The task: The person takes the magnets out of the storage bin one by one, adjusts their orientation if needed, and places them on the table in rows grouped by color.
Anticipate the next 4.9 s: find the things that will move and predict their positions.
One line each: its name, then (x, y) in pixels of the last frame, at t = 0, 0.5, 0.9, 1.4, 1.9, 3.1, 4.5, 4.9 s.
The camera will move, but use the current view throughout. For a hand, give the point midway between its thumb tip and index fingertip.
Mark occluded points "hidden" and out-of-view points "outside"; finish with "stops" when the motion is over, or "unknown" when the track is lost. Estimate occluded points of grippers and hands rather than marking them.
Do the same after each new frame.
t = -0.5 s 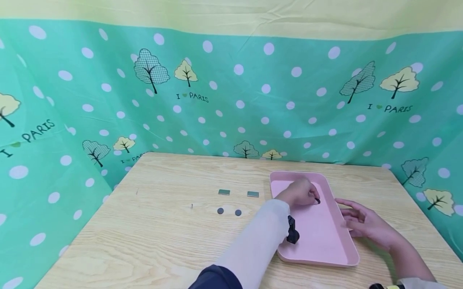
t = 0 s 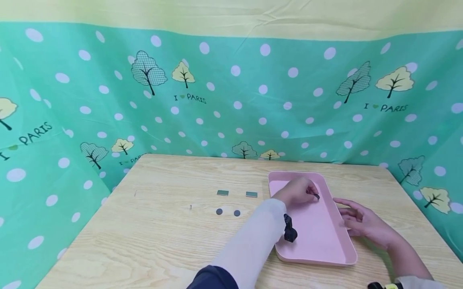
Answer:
small round dark magnet: (317, 196) (318, 194) (316, 193) (313, 191) (304, 192) (279, 199) (233, 198) (222, 199)
left hand: (317, 200) (317, 197) (315, 196) (313, 194) (304, 195) (278, 201) (232, 200) (221, 201)

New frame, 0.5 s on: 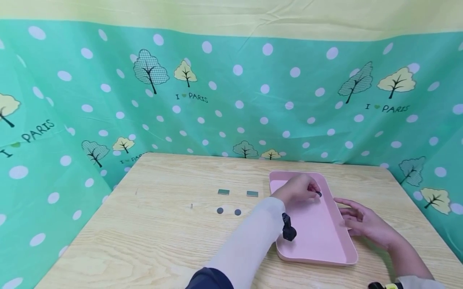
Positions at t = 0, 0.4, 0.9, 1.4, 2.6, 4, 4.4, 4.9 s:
small round dark magnet: (319, 193) (317, 193) (315, 191) (306, 192) (280, 198) (234, 197) (224, 198) (208, 200)
left hand: (318, 197) (316, 196) (314, 193) (305, 195) (280, 200) (233, 200) (222, 200) (206, 203)

